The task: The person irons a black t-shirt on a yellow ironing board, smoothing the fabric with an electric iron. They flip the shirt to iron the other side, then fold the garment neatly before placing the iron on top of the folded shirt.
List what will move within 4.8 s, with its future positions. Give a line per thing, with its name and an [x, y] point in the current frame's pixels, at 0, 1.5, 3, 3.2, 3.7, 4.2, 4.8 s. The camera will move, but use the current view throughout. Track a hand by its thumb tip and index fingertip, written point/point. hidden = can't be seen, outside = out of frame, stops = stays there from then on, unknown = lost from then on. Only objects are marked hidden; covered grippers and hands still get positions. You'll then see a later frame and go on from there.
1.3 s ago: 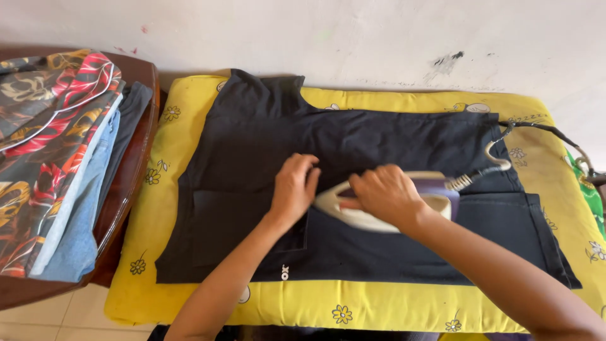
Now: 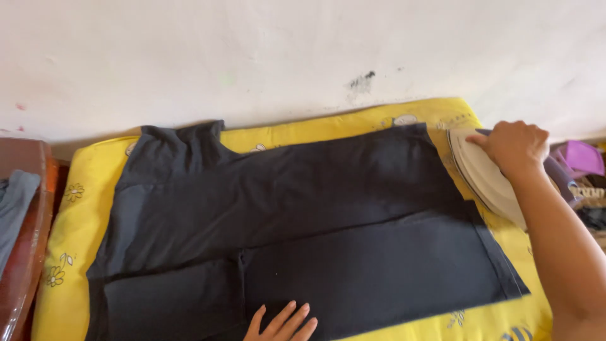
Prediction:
black t-shirt: [294, 237] [300, 279] [299, 265] [314, 270] [316, 273] [317, 242] [295, 280]
cream and purple electric iron: [507, 180] [490, 147] stops
left hand: outside/[313, 316] [113, 334]/[106, 307] [102, 237]/[123, 236] [107, 232]/[107, 240] [103, 237]/[102, 239] [113, 236]/[105, 220] [151, 271]/[159, 246]
right hand: [464, 136]/[505, 158] [501, 247]/[482, 245] outside [339, 290]/[323, 275] [464, 180]/[477, 186] [284, 321]/[260, 299] outside

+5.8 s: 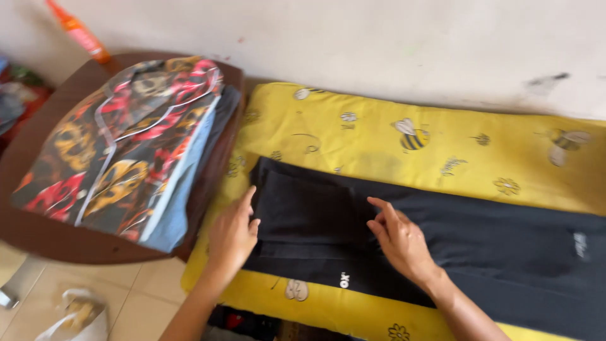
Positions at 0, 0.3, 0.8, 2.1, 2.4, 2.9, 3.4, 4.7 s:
black t-shirt: [440, 246] [396, 241] [396, 241] [396, 241] [396, 241] [396, 241] [396, 241] [344, 223]
cream and purple electric iron: outside outside outside [494, 236] [470, 260] outside outside outside
left hand: [264, 221]/[261, 190] [432, 230]/[431, 195] [443, 256]/[445, 215] [349, 250]/[361, 246] [385, 260]/[392, 242] [461, 287]/[463, 239] [475, 264]/[468, 220] [265, 207]/[256, 185]
right hand: [371, 221]/[373, 197] [515, 230]/[539, 204] outside [470, 232]/[511, 224] [455, 254]/[488, 237] outside outside [398, 170]/[407, 172]

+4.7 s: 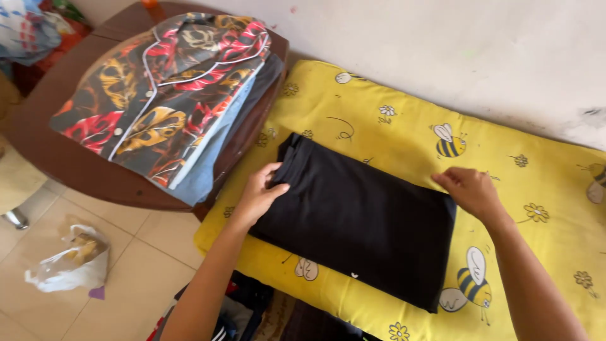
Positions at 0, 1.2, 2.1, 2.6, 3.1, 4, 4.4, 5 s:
black t-shirt: [360, 218] [363, 218] [477, 245] [482, 242] [482, 238] [483, 250] stops
cream and purple electric iron: outside outside outside outside outside outside outside [529, 246]
left hand: [288, 185]/[283, 162] [292, 173]/[268, 166] [455, 132]/[444, 130] [460, 136]/[454, 137] [448, 174]/[430, 159] outside/[541, 305] outside/[544, 336] outside
right hand: [431, 175]/[437, 180] [428, 203]/[440, 200] [581, 252]/[577, 253] [569, 172]/[572, 181] [550, 201]/[560, 196] [543, 325]/[564, 294] outside [510, 237]/[555, 233]

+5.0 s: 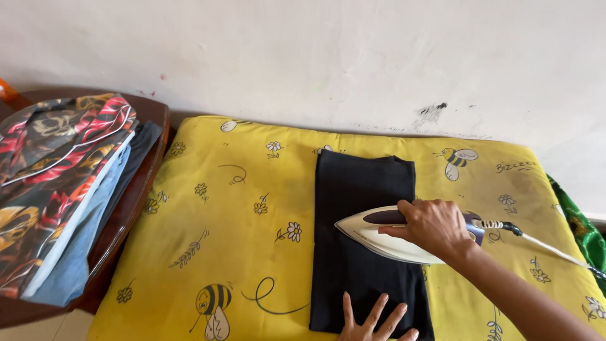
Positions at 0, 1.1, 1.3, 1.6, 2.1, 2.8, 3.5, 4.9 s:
black t-shirt: [365, 256] [365, 256] [365, 256] [365, 256] [365, 256] [365, 256] [365, 256] [372, 242]
cream and purple electric iron: [407, 234] [420, 233] [420, 233] [413, 234] [369, 174] [384, 238] outside [535, 244]
left hand: outside/[419, 324] outside/[425, 323] [419, 336]/[425, 326] outside/[421, 328] outside/[408, 325] [324, 310]/[305, 273] [316, 316]/[305, 296] outside
right hand: [382, 232]/[413, 218] outside [569, 131]/[566, 115] [425, 222]/[433, 199] [347, 165]/[377, 153] [371, 201]/[384, 191] [369, 323]/[357, 282] [502, 218]/[534, 219]

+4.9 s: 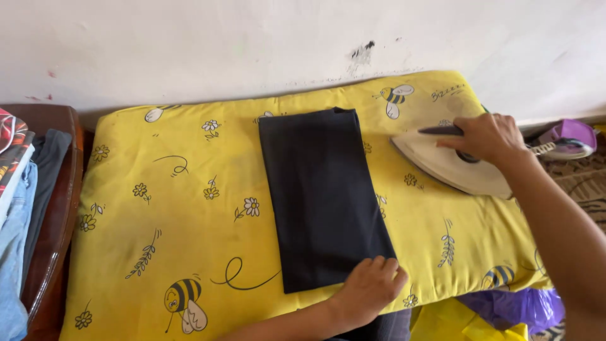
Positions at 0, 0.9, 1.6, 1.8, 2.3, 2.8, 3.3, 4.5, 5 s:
black t-shirt: [324, 199] [362, 157] [318, 186] [321, 195] stops
cream and purple electric iron: [459, 161] [469, 141] [390, 122] [341, 155] [410, 124] [418, 119] stops
yellow bee-print ironing board: [298, 208] [298, 208] [298, 208] [298, 208] [298, 208] [298, 208] [298, 208] [318, 197] [314, 196]
left hand: [379, 285]/[395, 275] [324, 252]/[317, 254] [290, 263]/[280, 250] [290, 263]/[278, 247] [289, 259]/[273, 236] [281, 278]/[266, 241] [275, 281]/[254, 243] [96, 234]/[68, 254] [104, 231]/[79, 248]
right hand: [437, 145]/[464, 138] [311, 57]/[319, 43] [356, 115]/[385, 106] [310, 157]/[333, 136] [377, 107]/[397, 92] [421, 226]/[426, 221] [532, 171]/[521, 146] [506, 116]/[508, 120] unknown

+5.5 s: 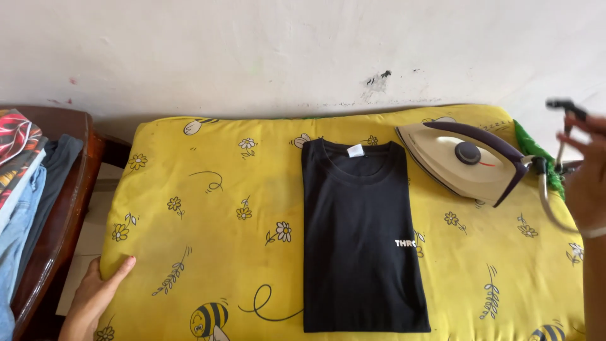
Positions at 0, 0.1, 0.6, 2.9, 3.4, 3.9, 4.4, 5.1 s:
cream and purple electric iron: [464, 161] [464, 161] [464, 161] [464, 161] [464, 161] [359, 208] [375, 252] [402, 218]
left hand: [133, 258]/[117, 261] [135, 257]/[117, 259] [130, 257]/[107, 260] [323, 309]/[301, 260] [319, 309]/[296, 260] [310, 319]/[292, 265] [308, 320]/[285, 263] [307, 321]/[285, 265]
right hand: [572, 147]/[594, 112] [594, 54]/[593, 39] [600, 95]/[583, 88] [567, 152]/[577, 120] [526, 183]/[513, 145] [332, 172]/[334, 155] [341, 239]/[364, 226] [374, 213]/[392, 196]

